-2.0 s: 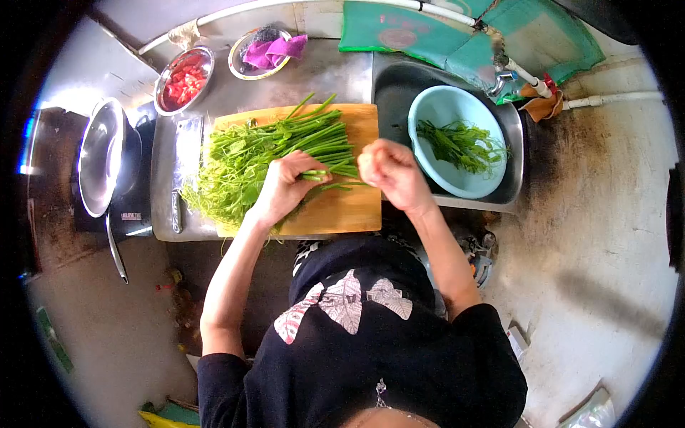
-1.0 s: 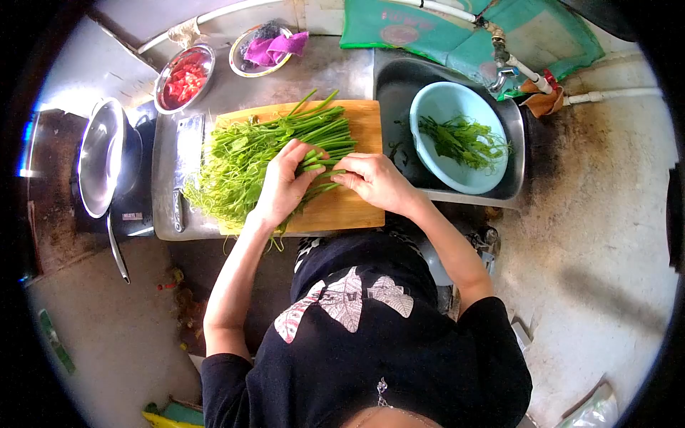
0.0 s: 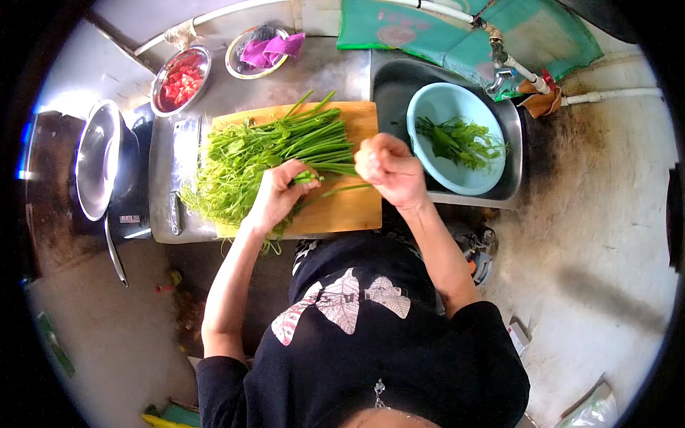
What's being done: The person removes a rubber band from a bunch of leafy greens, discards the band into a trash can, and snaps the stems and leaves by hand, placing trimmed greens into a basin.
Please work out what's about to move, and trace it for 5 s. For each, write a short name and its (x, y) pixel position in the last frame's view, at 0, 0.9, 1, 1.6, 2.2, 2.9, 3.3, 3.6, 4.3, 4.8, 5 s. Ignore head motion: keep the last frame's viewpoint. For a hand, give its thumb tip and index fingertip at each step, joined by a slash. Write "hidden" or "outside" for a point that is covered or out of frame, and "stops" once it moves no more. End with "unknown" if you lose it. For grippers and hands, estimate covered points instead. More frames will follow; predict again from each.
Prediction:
large handful of leafy green shoots: (280, 195) (297, 194) (293, 194) (288, 195) (287, 194) (289, 193) (274, 204) (271, 204) (276, 197) (266, 205) (261, 208)
left hand: (316, 181)/(315, 175) (335, 188)/(338, 175) (333, 189)/(335, 179) (325, 185)/(329, 181) (320, 190)/(328, 183) (316, 187)/(325, 181) (309, 176)/(308, 176) (312, 181)/(307, 175) (322, 189)/(313, 176) (305, 183)/(303, 180) (293, 180)/(293, 179)
right hand: (384, 151)/(375, 159) (360, 171)/(356, 169) (357, 175)/(355, 171) (354, 179)/(359, 177) (349, 177)/(345, 190) (347, 186)/(349, 185) (409, 148)/(408, 134) (341, 174)/(339, 168) (333, 187)/(338, 180) (403, 146)/(396, 141) (391, 158)/(392, 154)

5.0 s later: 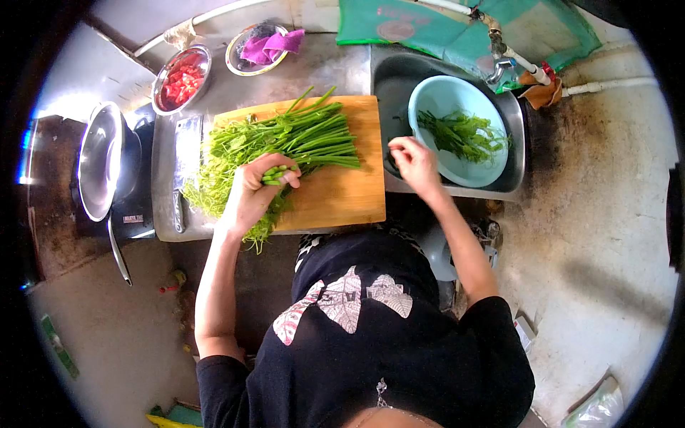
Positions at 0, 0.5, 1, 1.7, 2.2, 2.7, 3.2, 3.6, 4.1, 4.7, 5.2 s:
large handful of leafy green shoots: (263, 201) (198, 229) (219, 180) (271, 178) (275, 181) (259, 185) (266, 182) (278, 181) (289, 183) (277, 185) (278, 185)
left hand: (295, 173)/(295, 172) (212, 193)/(205, 185) (256, 162)/(261, 143) (313, 161)/(313, 150) (302, 172)/(316, 157) (287, 169)/(292, 155) (292, 167)/(300, 154) (320, 177)/(315, 163) (323, 182)/(331, 165) (314, 174)/(319, 165) (307, 164)/(312, 160)
right hand: (393, 151)/(393, 146) (353, 168)/(356, 161) (354, 156)/(358, 152) (343, 158)/(347, 151) (338, 163)/(337, 167) (381, 148)/(382, 144) (345, 168)/(347, 163) (352, 173)/(347, 158) (348, 174)/(352, 171) (401, 146)/(396, 134) (351, 194)/(358, 186)

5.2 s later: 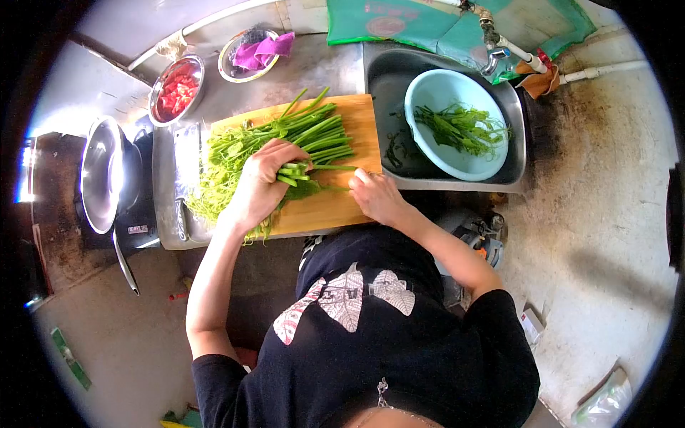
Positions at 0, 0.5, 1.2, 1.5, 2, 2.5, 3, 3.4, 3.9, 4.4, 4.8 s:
left hand: (302, 168)/(307, 163) (309, 185)/(317, 168) (312, 182)/(318, 167) (312, 180)/(313, 168) (319, 183)/(314, 169) (315, 185)/(311, 172) (315, 186)/(310, 172) (304, 185)/(303, 178) (293, 188)/(292, 174) (310, 178)/(317, 165) (308, 183)/(310, 175)
right hand: (350, 195)/(357, 186) (336, 175)/(332, 173) (333, 175)/(342, 170) (336, 166)/(341, 181) (339, 173)/(341, 170) (335, 170)/(336, 179) (329, 176)/(336, 173) (349, 148)/(342, 159) (352, 178)/(354, 166) (342, 178)/(344, 170) (336, 183)/(347, 175)

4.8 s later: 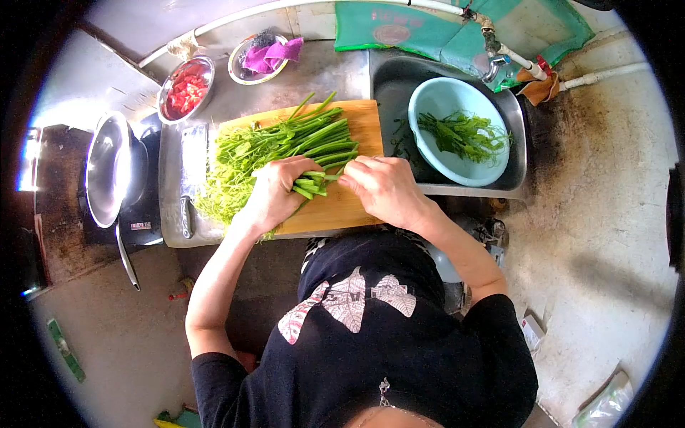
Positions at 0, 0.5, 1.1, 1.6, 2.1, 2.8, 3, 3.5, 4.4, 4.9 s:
large handful of leafy green shoots: (285, 195) (279, 194) (268, 197) (263, 202) (271, 196) (273, 194) (270, 195) (279, 197) (177, 238) (50, 289)
left hand: (314, 182)/(317, 174) (310, 183)/(313, 175) (290, 182)/(301, 171) (287, 186)/(283, 180) (292, 180)/(306, 162) (306, 183)/(308, 176) (306, 184)/(307, 178) (297, 189)/(308, 178) (164, 225)/(175, 218) unknown
right hand: (342, 182)/(352, 175) (344, 178)/(347, 183) (414, 141)/(400, 146) (357, 166)/(357, 159) (341, 168)/(338, 161) (335, 178)/(341, 188) (344, 165)/(343, 183) (332, 180)/(336, 172) (293, 195)/(275, 159) (295, 194)/(275, 160)

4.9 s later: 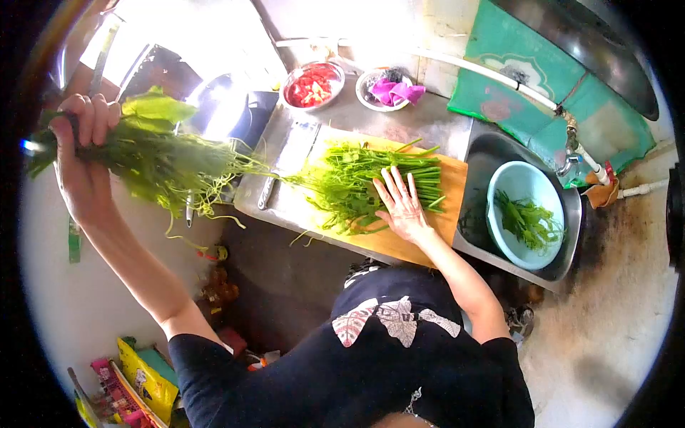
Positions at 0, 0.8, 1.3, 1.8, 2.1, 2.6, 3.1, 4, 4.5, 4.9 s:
large handful of leafy green shoots: (144, 152) (285, 150) (519, 211) (569, 210) (530, 214) stops
left hand: (49, 126)/(79, 127) (174, 42)/(213, 41) (519, 129)/(517, 145) (486, 221)/(483, 223) (464, 232)/(462, 231) (414, 227)/(414, 217) (417, 217)/(421, 208) (424, 216)/(428, 209) (423, 213)/(425, 215) (420, 212)/(420, 213)
right hand: (378, 215)/(375, 179) (465, 135)/(468, 107) (503, 193)/(496, 164) (557, 202)/(556, 191) (502, 217)/(518, 191) (458, 206)/(459, 201) (438, 218)/(440, 206) (435, 218)/(442, 218) (435, 213)/(432, 227) (442, 209)/(438, 220)

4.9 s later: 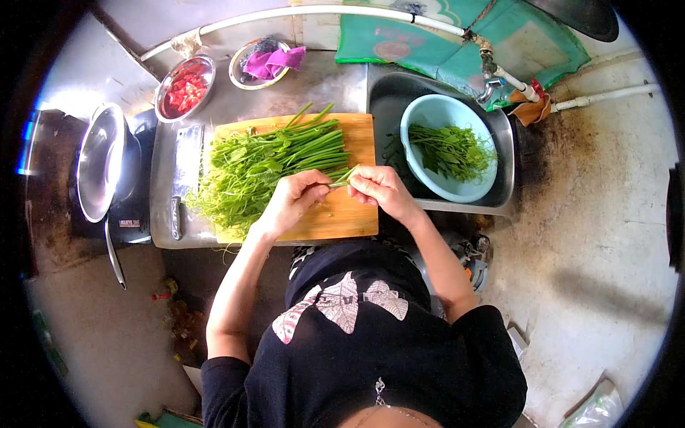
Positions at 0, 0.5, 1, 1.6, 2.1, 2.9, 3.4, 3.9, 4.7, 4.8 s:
small handful of leafy green shoots: (294, 199) (290, 200) (288, 202) (300, 204) (287, 206) (296, 203) (300, 206) (297, 210) (283, 219) (280, 219)
left hand: (328, 190)/(329, 190) (322, 195)/(321, 191) (319, 190)/(315, 185) (335, 190)/(335, 190) (324, 189)/(325, 195) (329, 184)/(332, 174) (336, 198)/(336, 191) (339, 199)/(338, 202) (317, 196)/(318, 201) (311, 196)/(310, 198)
right hand: (351, 181)/(351, 193) (340, 193)/(345, 194) (365, 165)/(367, 161) (352, 181)/(349, 175) (368, 173)/(360, 184) (352, 188)/(357, 184) (347, 197)/(352, 196) (348, 198)/(345, 209) (395, 165)/(388, 178) (391, 165)/(386, 165)

